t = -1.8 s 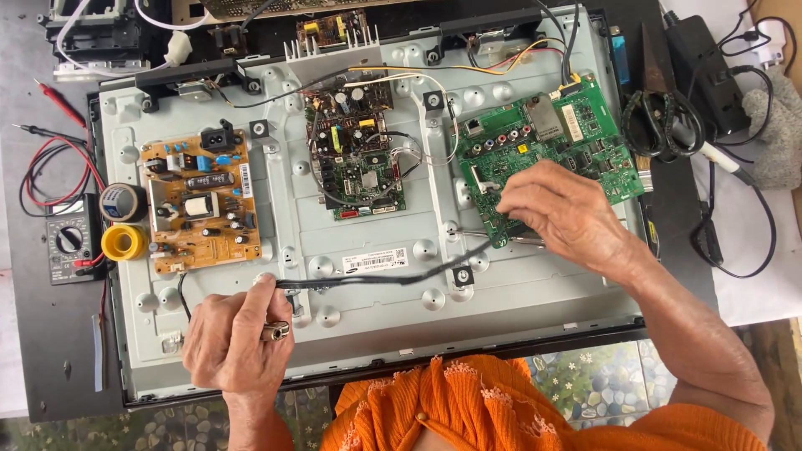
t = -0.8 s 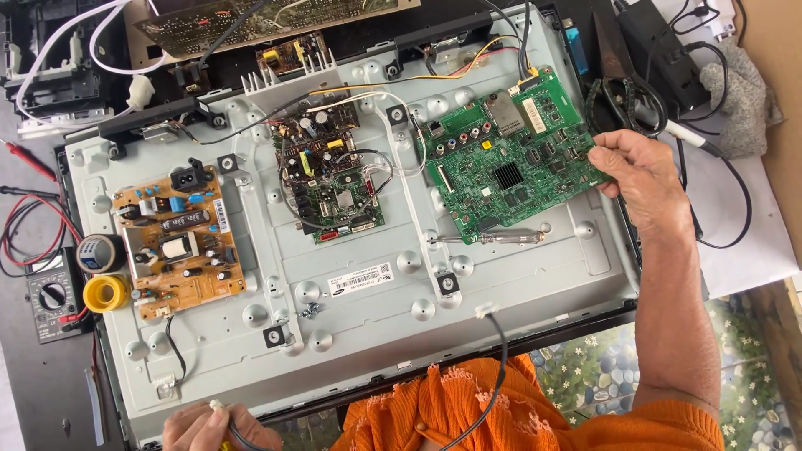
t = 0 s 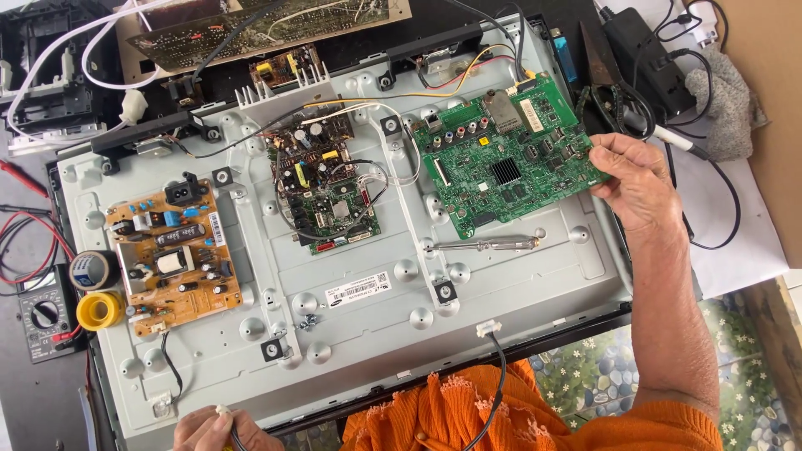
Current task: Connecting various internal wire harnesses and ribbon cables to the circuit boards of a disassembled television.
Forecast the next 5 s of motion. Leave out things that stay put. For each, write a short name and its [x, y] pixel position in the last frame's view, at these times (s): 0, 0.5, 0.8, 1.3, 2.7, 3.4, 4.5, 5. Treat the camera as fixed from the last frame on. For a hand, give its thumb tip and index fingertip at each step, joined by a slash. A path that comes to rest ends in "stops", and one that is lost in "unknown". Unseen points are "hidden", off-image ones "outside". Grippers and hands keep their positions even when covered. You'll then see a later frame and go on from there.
black wire harness with white connectors: [481, 433] [474, 429] [467, 428] [453, 432] [423, 444] outside [452, 438] [459, 440]
green main circuit board: [506, 157] [503, 150] [504, 151] [495, 149] [487, 156] [494, 155] stops
yellow lighter with metal top: hidden hidden hidden [235, 438] [243, 444] outside [248, 450] [253, 450]
left hand: [221, 413]/[221, 411] [224, 406]/[223, 402] [227, 403]/[224, 401] [245, 399]/[229, 393] [258, 401]/[240, 391] [245, 419]/[254, 413] [253, 406]/[243, 405] [272, 418]/[248, 401]
right hand: [592, 151]/[590, 143] [587, 147]/[584, 146] [588, 148]/[585, 141] [580, 148]/[578, 140] [551, 135]/[574, 138] [530, 57]/[541, 54] [558, 67]/[551, 74] [489, 232]/[456, 180]

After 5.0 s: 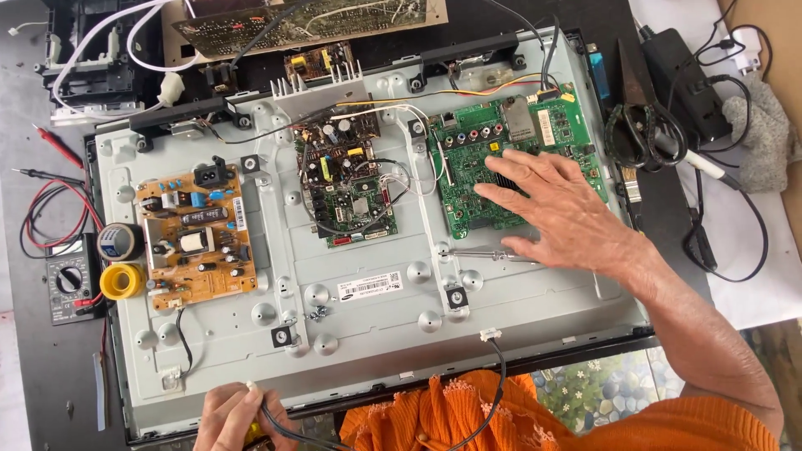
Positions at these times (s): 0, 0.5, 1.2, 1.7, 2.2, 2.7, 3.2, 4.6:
black wire harness with white connectors: [456, 445] [449, 448] [453, 449] [452, 450] outside [445, 449] [435, 449] outside
left hand: [275, 402]/[254, 382] [261, 393]/[251, 385] [269, 381]/[257, 378] [271, 382]/[258, 378] [271, 383]/[260, 380] [275, 388]/[257, 378] stops
right hand: [505, 242]/[477, 187] [503, 233]/[477, 193] [505, 238]/[480, 202] [504, 237]/[481, 204] [507, 238]/[481, 201] [536, 82]/[565, 93] [556, 72]/[566, 70] [532, 216]/[491, 186]

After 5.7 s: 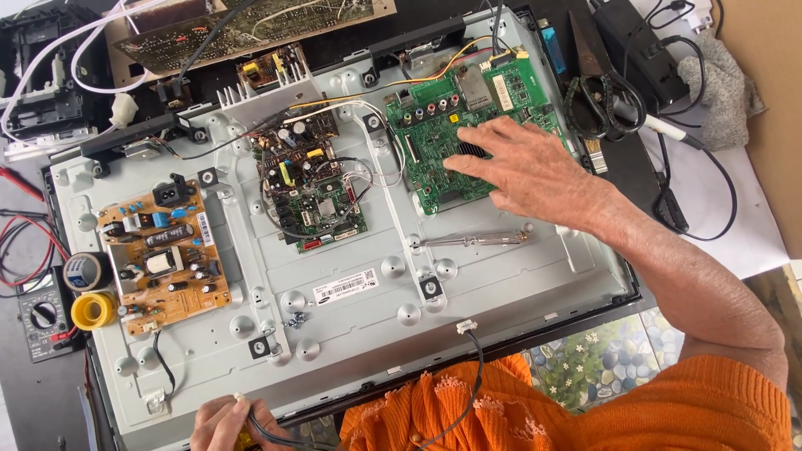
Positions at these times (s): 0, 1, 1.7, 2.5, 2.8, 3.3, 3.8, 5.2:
right hand: [496, 184]/[452, 160] [505, 195]/[463, 173] [497, 201]/[458, 180] [496, 204]/[456, 182] [497, 209]/[457, 183] [496, 209]/[457, 183] [497, 212]/[456, 182] [511, 38]/[509, 40]

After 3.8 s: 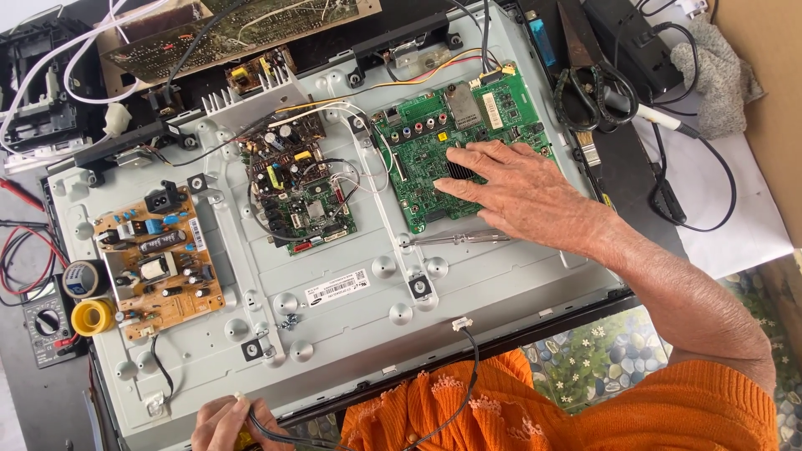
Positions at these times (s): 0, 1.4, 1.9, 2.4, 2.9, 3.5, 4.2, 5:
black wire harness with white connectors: [414, 445] [405, 447] [405, 450] outside outside [339, 438] [404, 341] [378, 258]
yellow lighter with metal top: [246, 440] [240, 446] [241, 443] [241, 450] outside [206, 444] [278, 406] [272, 318]
left hand: [244, 398]/[240, 394] [250, 404]/[238, 400] [238, 404]/[235, 400] [251, 406]/[237, 404] [247, 409]/[239, 407] [216, 391]/[200, 396] [266, 362]/[275, 353] [264, 295]/[268, 304]
right hand: [484, 210]/[440, 181] [492, 32]/[490, 35] [506, 170]/[495, 135] [492, 193]/[482, 163] [470, 218]/[443, 196] [440, 417]/[448, 408] [505, 228]/[507, 212] [480, 248]/[483, 226]

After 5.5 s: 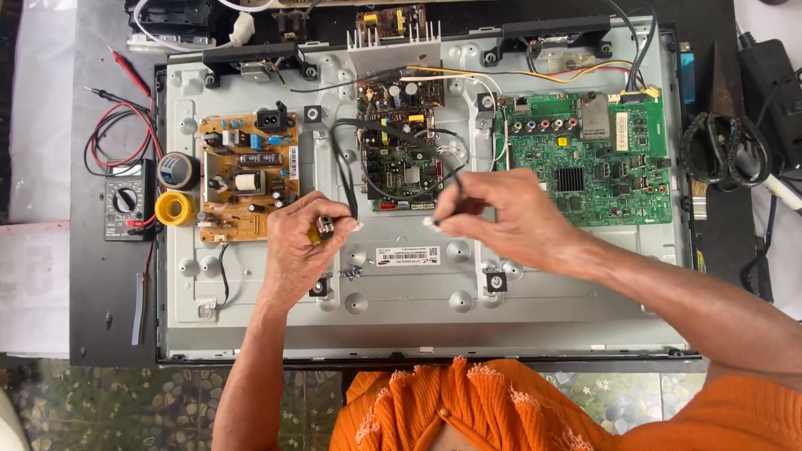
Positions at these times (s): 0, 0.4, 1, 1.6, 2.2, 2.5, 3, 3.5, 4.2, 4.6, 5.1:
black wire harness with white connectors: [382, 128] [331, 122] [392, 158] [397, 195] [401, 199] [400, 196] [401, 207] [417, 199] [400, 234] [441, 239] [471, 266]
yellow lighter with metal top: [321, 229] [309, 230] [359, 215] [363, 218] [367, 218] [369, 220] [371, 221] [361, 226] [289, 227] [306, 251] [333, 281]
left hand: [354, 217]/[351, 224] [345, 223]/[341, 232] [380, 212]/[372, 214] [373, 208]/[377, 218] [351, 217]/[381, 209] [346, 225]/[377, 207] [349, 218]/[371, 210] [363, 214]/[374, 216] [275, 220]/[310, 197] [294, 229]/[311, 231] [323, 252]/[344, 254]
right hand: [439, 226]/[439, 219] [391, 207]/[391, 202] [461, 203]/[466, 193] [469, 229]/[478, 222] [469, 234]/[490, 226] [470, 236]/[473, 228] [468, 242]/[468, 228] [488, 244]/[494, 222] [493, 226]/[495, 203] [598, 204]/[580, 213] [604, 247]/[600, 250]

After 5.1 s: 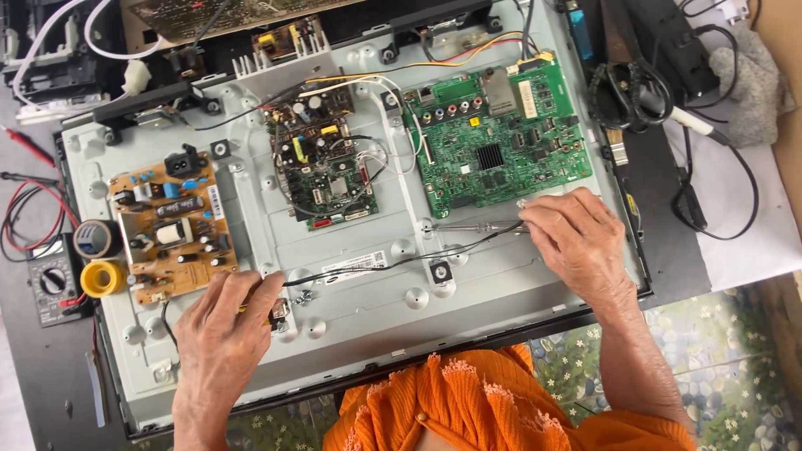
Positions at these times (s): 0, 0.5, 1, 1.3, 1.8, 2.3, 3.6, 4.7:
black wire harness with white connectors: [407, 259] [413, 263] [410, 262] [406, 259] [395, 262] [382, 301] stops
yellow lighter with metal top: [274, 308] [279, 299] [282, 288] [283, 286] [267, 281] [270, 273] [275, 274] [278, 275]
left hand: [258, 282]/[279, 279] [248, 295]/[280, 269] [246, 290]/[284, 265] [249, 283]/[286, 263] [246, 269]/[267, 254] [260, 257]/[274, 249] [252, 272]/[277, 260] [259, 268]/[281, 252]
right hand: [529, 209]/[525, 214] [542, 195]/[547, 188] [526, 213]/[518, 194] [526, 206]/[514, 198] [509, 194]/[495, 193] [469, 206]/[461, 201] [476, 203]/[467, 210] [475, 206]/[467, 205]

